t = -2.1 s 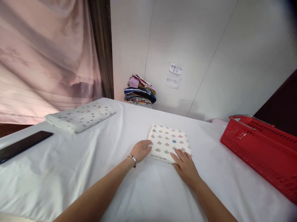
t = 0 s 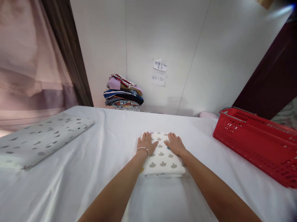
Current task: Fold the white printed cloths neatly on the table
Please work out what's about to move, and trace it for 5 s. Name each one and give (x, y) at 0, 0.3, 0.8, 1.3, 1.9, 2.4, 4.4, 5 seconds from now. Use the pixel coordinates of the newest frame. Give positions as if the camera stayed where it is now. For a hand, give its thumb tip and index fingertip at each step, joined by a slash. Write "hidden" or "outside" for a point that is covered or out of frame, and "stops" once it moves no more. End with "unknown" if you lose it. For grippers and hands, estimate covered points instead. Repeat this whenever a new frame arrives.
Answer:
white mushroom-print cloth: (161, 152) (161, 152) (164, 153) (168, 155) (170, 156) (169, 156) (147, 161) (165, 152)
right hand: (165, 141)/(168, 134) (174, 145)/(176, 138) (183, 154)/(186, 147) (185, 152)/(187, 141) (164, 186)/(161, 166) (169, 182)/(164, 167) (167, 142)/(169, 139) (173, 134)/(173, 125)

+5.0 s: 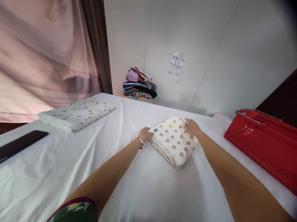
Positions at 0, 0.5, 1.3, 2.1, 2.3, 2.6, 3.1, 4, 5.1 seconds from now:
left hand: (154, 133)/(150, 129) (156, 139)/(160, 138) (155, 139)/(156, 141) (153, 140)/(154, 143) (151, 141)/(153, 142) (161, 142)/(162, 141) (158, 142)/(159, 136) (167, 141)/(159, 130) (169, 144)/(159, 131)
right hand: (183, 126)/(183, 118) (169, 150)/(170, 151) (173, 156)/(169, 155) (170, 157)/(166, 157) (169, 160)/(164, 159) (169, 161)/(162, 158) (166, 141)/(161, 135) (166, 140)/(160, 133) (179, 135)/(179, 130)

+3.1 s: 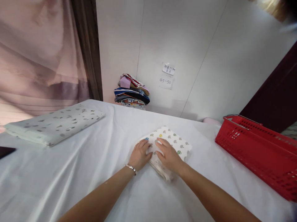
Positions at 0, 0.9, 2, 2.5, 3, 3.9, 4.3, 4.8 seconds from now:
white mushroom-print cloth: (166, 148) (166, 149) (166, 149) (166, 149) (166, 149) (167, 155) stops
left hand: (151, 152)/(151, 145) (160, 150)/(152, 138) (163, 154)/(152, 139) (162, 152)/(152, 139) (149, 139)/(146, 140) (165, 166)/(161, 153) (167, 156)/(161, 145) (154, 135)/(149, 133)
right hand: (158, 151)/(154, 144) (159, 149)/(153, 142) (172, 143)/(173, 138) (160, 187)/(159, 168) (169, 180)/(161, 169) (176, 171)/(175, 157) (172, 149)/(175, 140) (172, 150)/(174, 143)

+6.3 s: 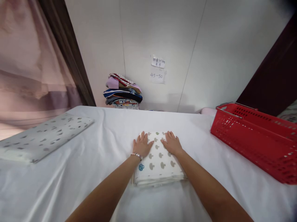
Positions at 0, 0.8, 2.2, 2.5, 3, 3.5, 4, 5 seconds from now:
left hand: (153, 141)/(147, 134) (155, 160)/(154, 152) (156, 180)/(157, 178) (155, 181)/(156, 182) (156, 184)/(154, 185) (155, 185)/(152, 188) (153, 174)/(153, 162) (153, 154)/(149, 144)
right hand: (162, 140)/(165, 133) (170, 155)/(167, 150) (187, 176)/(179, 171) (188, 178)/(181, 174) (182, 187)/(176, 177) (174, 177)/(170, 178) (159, 196)/(154, 176) (161, 150)/(163, 141)

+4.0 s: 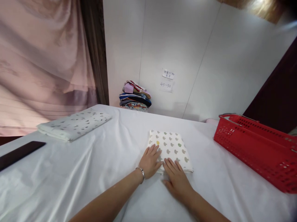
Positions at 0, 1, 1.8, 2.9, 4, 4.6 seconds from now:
left hand: (162, 161)/(162, 153) (161, 148)/(158, 140) (159, 136)/(155, 131) (157, 139)/(152, 133) (150, 150)/(145, 143) (148, 163)/(150, 161)
right hand: (166, 181)/(162, 164) (168, 145)/(170, 139) unknown

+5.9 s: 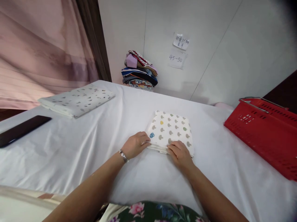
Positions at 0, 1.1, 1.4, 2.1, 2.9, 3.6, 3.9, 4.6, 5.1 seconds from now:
left hand: (150, 142)/(151, 143) (145, 145)/(147, 143) (144, 145)/(147, 143) (143, 145)/(145, 143) (143, 145)/(148, 145) (161, 146)/(156, 147) (167, 138)/(168, 129) (166, 128)/(164, 120) (161, 124)/(157, 117)
right hand: (170, 149)/(166, 147) (170, 150)/(166, 147) (170, 150)/(166, 147) (170, 151)/(165, 148) (178, 155)/(173, 152) (185, 159)/(179, 155) (183, 142)/(178, 139) (175, 132)/(177, 124) (179, 132)/(182, 127)

